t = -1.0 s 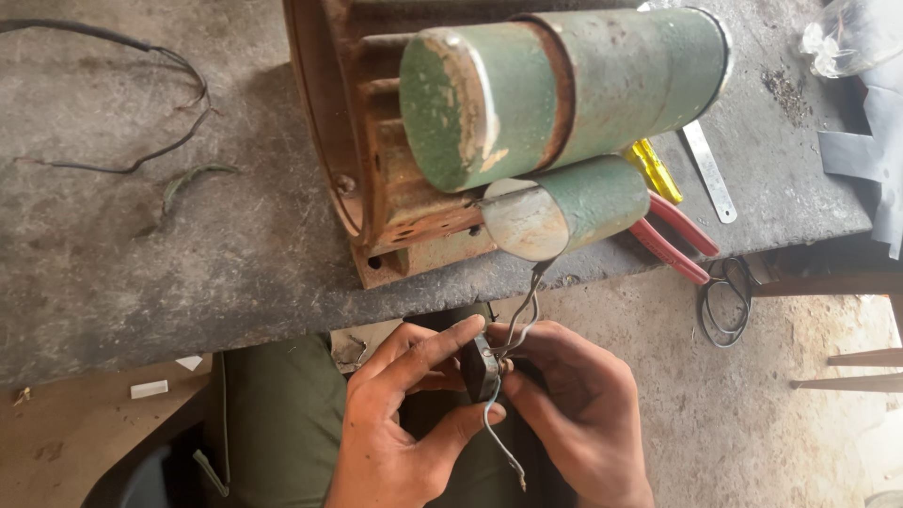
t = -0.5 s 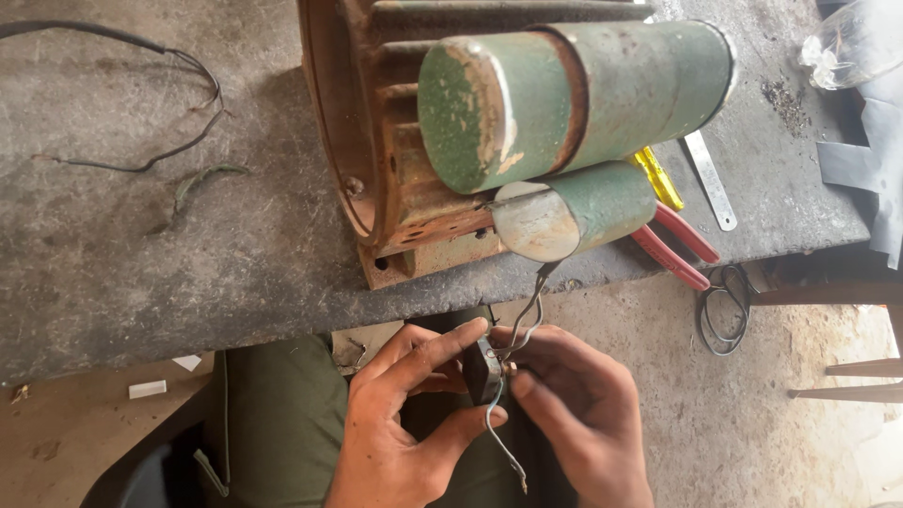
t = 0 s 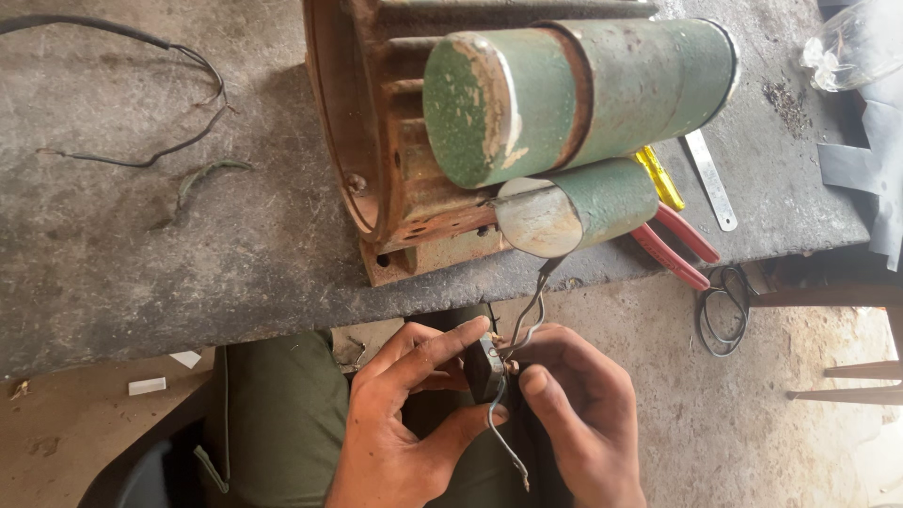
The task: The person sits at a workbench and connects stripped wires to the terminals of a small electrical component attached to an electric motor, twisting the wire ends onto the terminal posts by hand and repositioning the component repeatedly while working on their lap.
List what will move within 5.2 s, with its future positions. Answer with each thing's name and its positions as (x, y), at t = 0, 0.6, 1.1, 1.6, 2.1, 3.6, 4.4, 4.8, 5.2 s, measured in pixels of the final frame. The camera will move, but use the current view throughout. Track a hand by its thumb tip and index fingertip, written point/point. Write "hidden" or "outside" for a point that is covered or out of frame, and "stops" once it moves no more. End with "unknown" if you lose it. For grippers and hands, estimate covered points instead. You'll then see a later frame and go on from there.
black terminal block with brass posts and grey wire: (484, 368) (483, 367) (481, 368) (480, 371) (481, 371) (484, 382) (503, 390) (508, 387) (496, 384)
left hand: (503, 415)/(489, 321) (501, 413)/(486, 320) (500, 416)/(486, 321) (491, 414)/(483, 323) (499, 417)/(485, 325) (461, 371)/(487, 369) (512, 410)/(503, 381) (519, 409)/(509, 381) (504, 400)/(498, 372)
right hand: (530, 372)/(516, 357) (526, 371)/(514, 366) (524, 387)/(521, 359) (515, 376)/(507, 363) (518, 381)/(525, 364) (568, 246)/(579, 225) (521, 368)/(523, 345) (533, 372)/(540, 349) (568, 309)/(572, 291)

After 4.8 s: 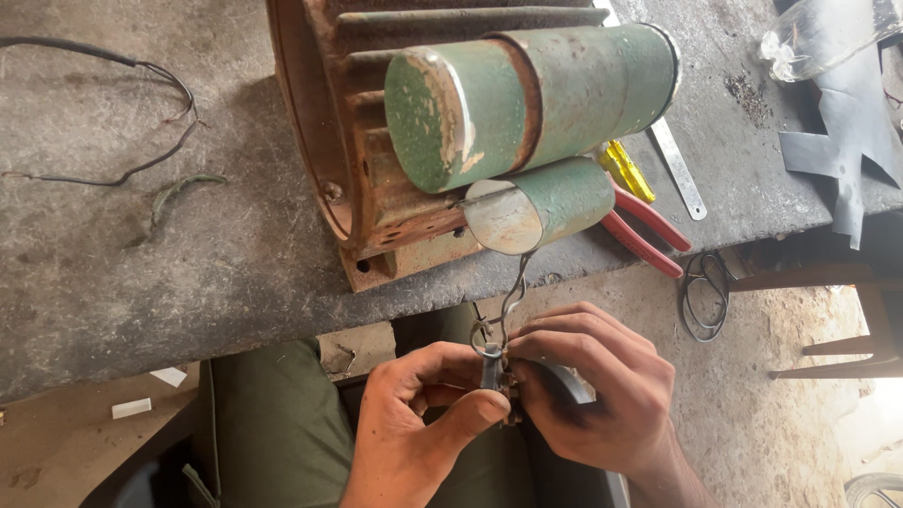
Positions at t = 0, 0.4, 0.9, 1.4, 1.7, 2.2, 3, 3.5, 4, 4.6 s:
black terminal block with brass posts and grey wire: (495, 381) (483, 379) (473, 370) (478, 390) (471, 395) (468, 385) (453, 417) (445, 463) (436, 438) (342, 454)
left hand: (506, 402)/(496, 376) (492, 394)/(485, 368) (477, 386)/(473, 364) (471, 389)/(482, 375) (442, 387)/(482, 382) (436, 377)/(478, 371) (412, 409)/(463, 382) (439, 447)/(473, 434) (419, 383)/(454, 443) (380, 435)/(395, 438)
right hand: (518, 364)/(523, 341) (549, 301)/(552, 284) (558, 254)/(559, 237) (522, 334)/(500, 309) (514, 355)/(491, 350) (494, 342)/(490, 330) (545, 357)/(527, 347) (485, 407)/(465, 396) (500, 426)/(495, 411) (436, 466)/(441, 444)

